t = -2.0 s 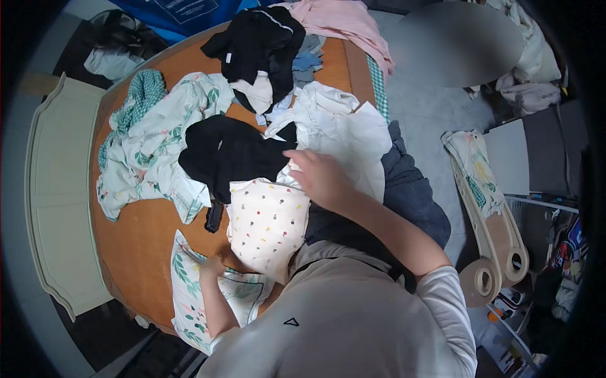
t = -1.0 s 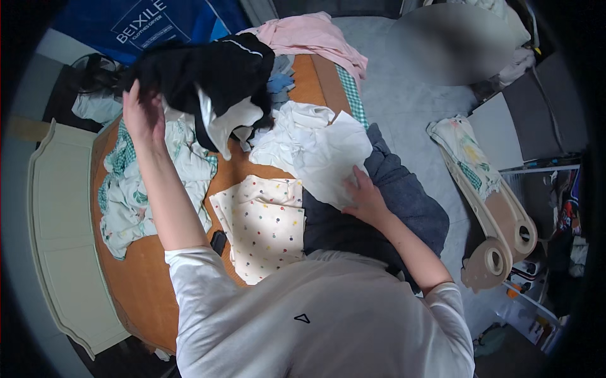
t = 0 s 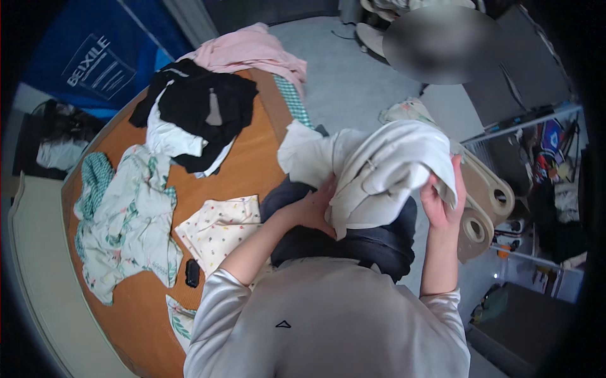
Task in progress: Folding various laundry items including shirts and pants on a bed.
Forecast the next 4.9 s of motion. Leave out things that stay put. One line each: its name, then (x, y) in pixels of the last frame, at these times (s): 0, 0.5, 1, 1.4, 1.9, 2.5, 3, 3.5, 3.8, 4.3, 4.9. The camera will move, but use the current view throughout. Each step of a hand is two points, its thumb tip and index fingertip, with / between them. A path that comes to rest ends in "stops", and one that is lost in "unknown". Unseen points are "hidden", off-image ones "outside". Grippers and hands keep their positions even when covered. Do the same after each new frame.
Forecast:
white T-shirt with cartoon print: (374, 172) (402, 173) (403, 155) (348, 158) (338, 131) (416, 188) (388, 200) (383, 196) (380, 186) (386, 171) (382, 166)
left hand: (334, 231)/(340, 179) (334, 187)/(333, 184) (238, 94)/(264, 88) (317, 129)/(341, 127) (276, 85)/(301, 77) (348, 153)/(346, 146) (435, 267)/(439, 256) (355, 145)/(359, 150) (315, 119)/(320, 120) (357, 191)/(353, 190) (205, 133)/(230, 118)
right hand: (461, 164)/(439, 142) (481, 151)/(480, 135) (520, 148)/(522, 134) (356, 199)/(359, 183) (360, 144)/(360, 140) (453, 153)/(458, 143) (328, 95)/(326, 91) (364, 179)/(347, 175) (419, 184)/(395, 167) (367, 191)/(353, 172) (476, 179)/(463, 169)

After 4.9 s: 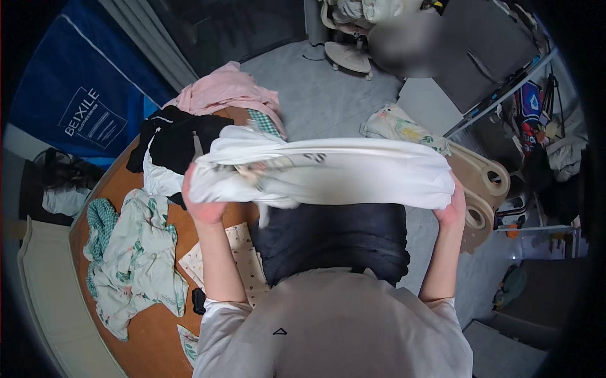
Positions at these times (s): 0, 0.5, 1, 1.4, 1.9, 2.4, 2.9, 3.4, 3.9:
white T-shirt with cartoon print: (322, 172) (284, 195) (313, 196) (288, 200) (333, 213) (339, 215) (343, 186) (314, 186) (349, 177)
left hand: (186, 171)/(204, 156) (204, 180)/(257, 156) (353, 253)/(356, 222) (204, 184)/(224, 171) (339, 282)/(364, 262) (378, 264)/(373, 261) (317, 219)/(318, 216) (181, 168)/(193, 164) (332, 160)/(351, 136)
right hand: (447, 165)/(432, 158) (372, 188)/(367, 178) (306, 212)/(295, 195) (350, 227)/(348, 221) (310, 222)/(306, 200) (320, 216)/(315, 190) (339, 190)/(334, 162) (431, 173)/(425, 166) (359, 179)/(363, 167)

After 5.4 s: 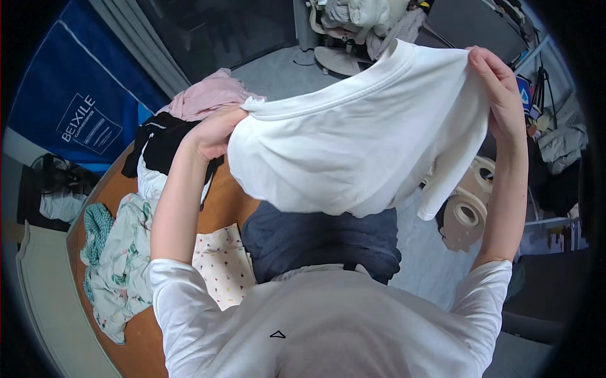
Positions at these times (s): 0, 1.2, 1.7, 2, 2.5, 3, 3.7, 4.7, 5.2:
white T-shirt with cartoon print: (355, 142) (343, 143) (331, 86) (330, 108) (310, 87) (302, 157) (302, 224) (299, 224) (303, 219)
left hand: (256, 106)/(270, 107) (228, 123)/(228, 118) (224, 81)/(229, 69) (194, 95)/(197, 90) (179, 43)/(178, 40) (182, 233)/(187, 224) (222, 277)/(220, 275) (253, 282)/(250, 278) (248, 278)/(244, 264)
right hand: (476, 57)/(460, 53) (434, 100)/(427, 90) (450, 99)/(443, 87) (463, 101)/(450, 86) (441, 35)/(436, 26) (426, 222)/(416, 211) (387, 276)/(390, 275) (357, 276)/(356, 268) (373, 281)/(368, 274)

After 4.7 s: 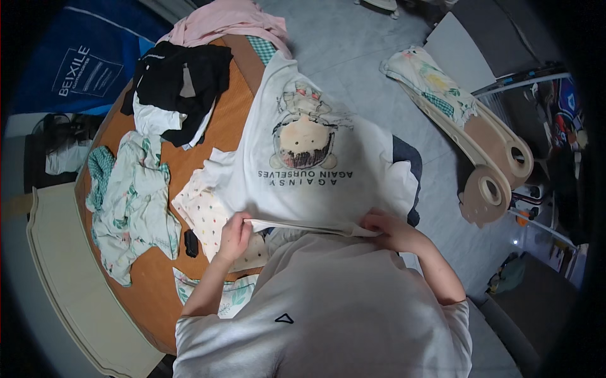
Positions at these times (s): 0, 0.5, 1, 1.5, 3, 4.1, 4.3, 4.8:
white T-shirt with cartoon print: (311, 165) (316, 160) (327, 77) (327, 32) (310, 155) (296, 156) stops
left hand: (253, 227)/(250, 222) (248, 221)/(245, 206) (209, 60)/(206, 52) (104, 83)/(99, 79) (366, 245)/(377, 239) (198, 173)/(213, 167) (193, 176)/(208, 165) (197, 171)/(188, 164)
right hand: (369, 240)/(369, 229) (385, 248)/(381, 237) (437, 72)/(440, 67) (522, 160)/(526, 149) (372, 204)/(369, 189) (329, 212)/(326, 181) (330, 211)/(326, 180) (331, 222)/(320, 198)

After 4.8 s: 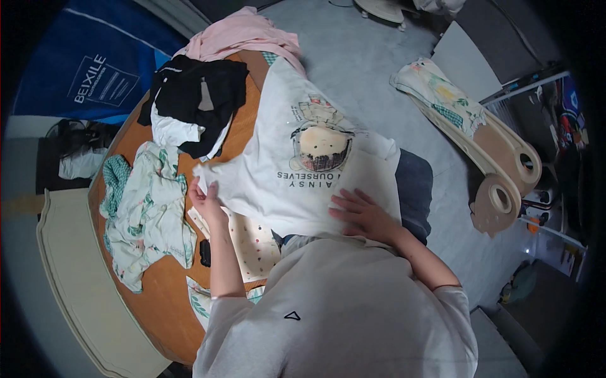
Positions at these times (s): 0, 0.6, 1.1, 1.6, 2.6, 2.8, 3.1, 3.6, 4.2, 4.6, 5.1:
white T-shirt with cartoon print: (312, 170) (335, 180) (335, 180) (338, 181) (346, 181) (344, 173) (346, 172) (347, 191) (320, 169) (300, 168) (208, 101)
left hand: (213, 183)/(204, 176) (284, 217)/(289, 208) (262, 224)/(267, 218) (265, 215)/(271, 204) (252, 139)/(280, 143) (271, 165)/(293, 175) (270, 184)/(273, 181) (268, 240)/(273, 210) (270, 222)/(276, 207) (272, 213)/(270, 206) (168, 133)/(162, 122)
right hand: (344, 233)/(333, 210) (363, 199)/(364, 178) (388, 209)/(380, 200) (402, 232)/(392, 217) (434, 171)/(412, 168) (407, 194)/(392, 194) (415, 205)/(418, 187) (413, 241)/(411, 236) (318, 204)/(318, 184) (324, 224)/(321, 196) (275, 72)/(256, 61)

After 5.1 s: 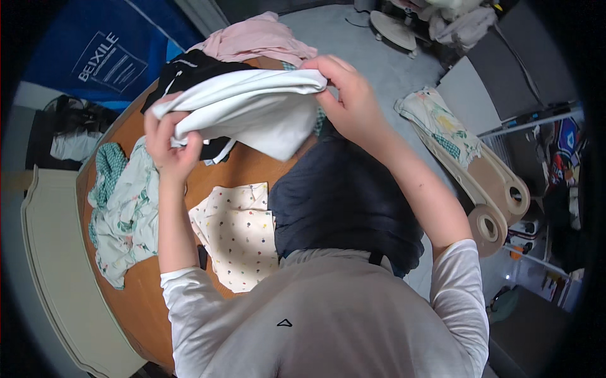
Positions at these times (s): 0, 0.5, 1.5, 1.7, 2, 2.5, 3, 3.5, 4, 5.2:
white T-shirt with cartoon print: (256, 109) (283, 177) (264, 159) (212, 192) (232, 259) (215, 243) stops
black shirt: (216, 70) (216, 70) (216, 70) (216, 70) (216, 70) (216, 70) (209, 89) (252, 155) (342, 173) (432, 170)
left hand: (195, 131)/(190, 119) (264, 239)/(261, 236) (247, 161)/(245, 161) (204, 213)/(197, 204) (246, 278)/(239, 279) (179, 211)/(175, 211) (217, 118)/(206, 120) (251, 243)/(262, 230) (282, 274)/(273, 265) (352, 241)/(350, 234)
right hand: (324, 93)/(309, 77) (329, 200)/(314, 193) (285, 152)/(293, 150) (242, 175)/(249, 165) (240, 230)/(232, 211) (242, 335)/(228, 335) (348, 312)/(341, 318) (306, 150)/(296, 165) (459, 150)/(449, 136) (424, 200)/(414, 195)

